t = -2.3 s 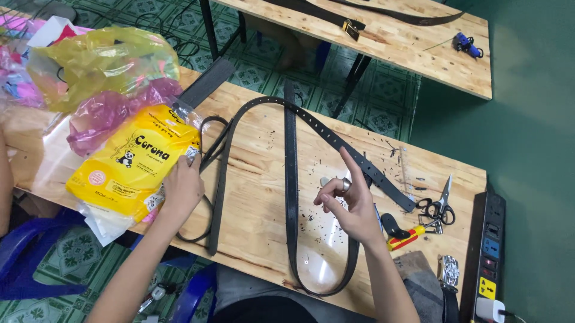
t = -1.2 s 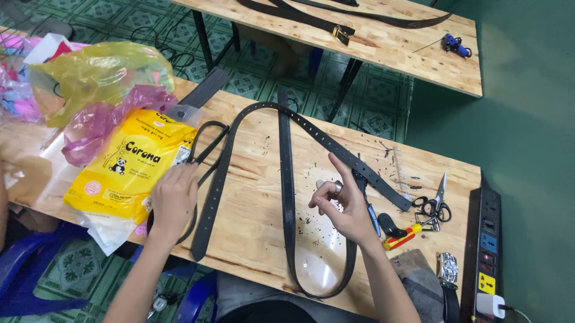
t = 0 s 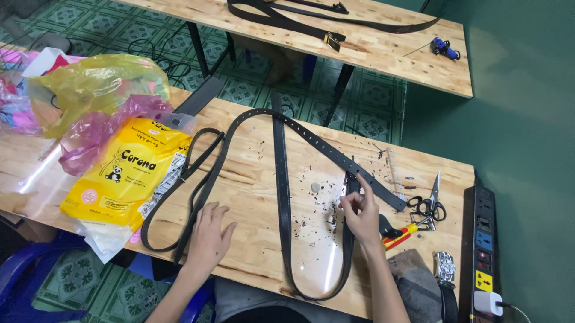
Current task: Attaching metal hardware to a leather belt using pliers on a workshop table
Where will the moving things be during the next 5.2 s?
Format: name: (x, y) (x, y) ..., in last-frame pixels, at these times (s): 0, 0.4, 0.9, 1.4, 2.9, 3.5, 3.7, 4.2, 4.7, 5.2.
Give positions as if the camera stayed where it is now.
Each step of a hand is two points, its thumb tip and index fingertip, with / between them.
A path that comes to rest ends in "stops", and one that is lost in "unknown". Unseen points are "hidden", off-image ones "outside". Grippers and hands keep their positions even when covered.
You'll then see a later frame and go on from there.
left hand: (234, 223)/(227, 209) (241, 205)/(244, 199) (309, 217)/(308, 204) (311, 210)/(306, 209) (319, 204)/(317, 203) (324, 211)/(322, 207) (323, 208)/(323, 205) (322, 208)/(324, 203) (322, 205)/(324, 202) (321, 209)/(323, 207)
right hand: (342, 198)/(358, 173) (341, 200)/(351, 178) (326, 215)/(325, 208) (325, 213)/(326, 211) (328, 211)/(324, 207) (328, 209)/(324, 204) (329, 207)/(326, 202) (328, 203)/(327, 194) (327, 203)/(325, 196) (327, 210)/(324, 194)

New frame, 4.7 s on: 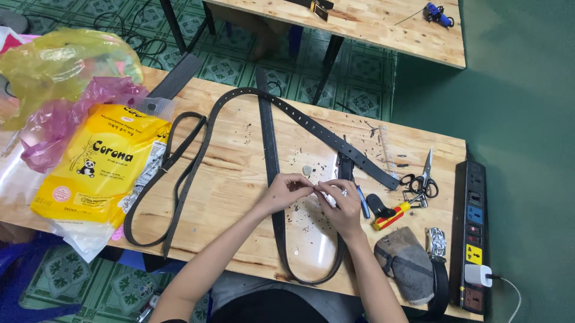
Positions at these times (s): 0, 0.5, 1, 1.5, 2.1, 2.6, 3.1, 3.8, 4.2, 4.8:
right hand: (319, 188)/(317, 181) (319, 194)/(315, 179) (320, 190)/(329, 170) (319, 195)/(330, 170) (319, 197)/(326, 171) (319, 196)/(321, 173) (319, 192)/(314, 184) (320, 193)/(314, 193) (320, 193)/(314, 192) (316, 193)/(310, 188)

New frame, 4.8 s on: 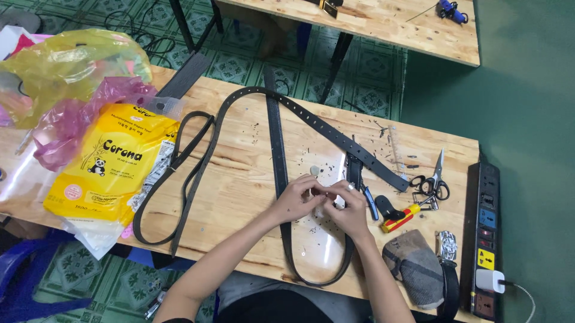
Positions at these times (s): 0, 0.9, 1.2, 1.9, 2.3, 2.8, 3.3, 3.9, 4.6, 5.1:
left hand: (323, 193)/(325, 194) (318, 180)/(317, 181) (322, 185)/(320, 185) (321, 188)/(318, 191) (321, 192)/(319, 194) (321, 194)/(320, 196) (323, 197)/(321, 198) (322, 197)/(321, 198) (322, 195)/(322, 196) (327, 190)/(329, 190)
right hand: (324, 195)/(318, 190) (325, 188)/(326, 179) (323, 188)/(322, 186) (323, 192)/(326, 194) (325, 194)/(326, 197) (326, 195)/(327, 199) (328, 198)/(328, 199) (328, 197)/(328, 197) (328, 197)/(328, 198) (330, 191)/(331, 190)

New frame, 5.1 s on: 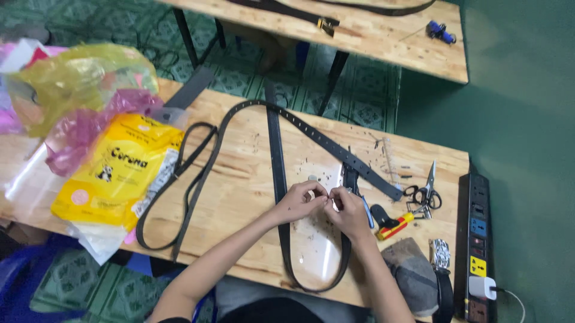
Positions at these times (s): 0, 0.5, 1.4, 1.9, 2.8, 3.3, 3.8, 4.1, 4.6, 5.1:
left hand: (325, 196)/(327, 196) (308, 178)/(312, 174) (315, 198)/(317, 196) (317, 197)/(317, 197) (316, 197)/(316, 198) (312, 192)/(314, 187) (304, 187)/(311, 179) (313, 186)/(316, 179) (312, 178)/(313, 182) (317, 181)/(312, 169)

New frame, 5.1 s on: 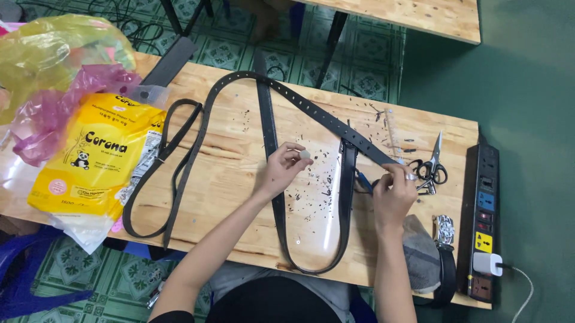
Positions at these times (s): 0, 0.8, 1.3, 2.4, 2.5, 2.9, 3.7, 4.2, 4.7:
blue-handled pliers: (362, 180) (358, 182) (355, 172) (338, 184) (337, 184) (332, 189) (342, 192) (344, 188) (338, 185)
right hand: (392, 174)/(383, 167) (355, 191)/(365, 188) (356, 177)/(352, 170) (323, 191)/(335, 175) (322, 193)/(333, 174) (318, 207)/(329, 179) (339, 201)/(333, 178) (347, 197)/(336, 160) (334, 181)/(335, 187)

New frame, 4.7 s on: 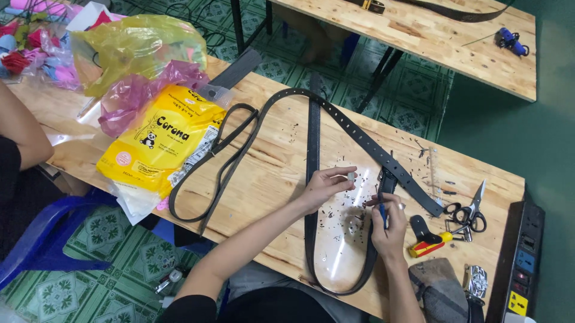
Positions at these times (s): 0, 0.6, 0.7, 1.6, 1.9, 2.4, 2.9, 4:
small grey round disc: (352, 176) (356, 184) (355, 183) (354, 188) (355, 189) (357, 185) (352, 183) (342, 189)
blue-handled pliers: (381, 211) (373, 206) (373, 205) (368, 209) (368, 210) (375, 211) (373, 210) (370, 212)
left hand: (352, 184)/(355, 169) (356, 186)/(357, 174) (356, 186)/(358, 174) (356, 191)/(355, 179) (357, 191)/(357, 180) (355, 189)/(359, 177) (355, 187)/(356, 174) (360, 199)/(352, 189)
right hand: (375, 206)/(375, 213) (365, 205)/(373, 207) (364, 206)/(371, 207) (359, 207)/(368, 213) (361, 207)/(371, 217) (366, 206)/(373, 221) (364, 205)/(373, 215) (362, 208)/(370, 213)

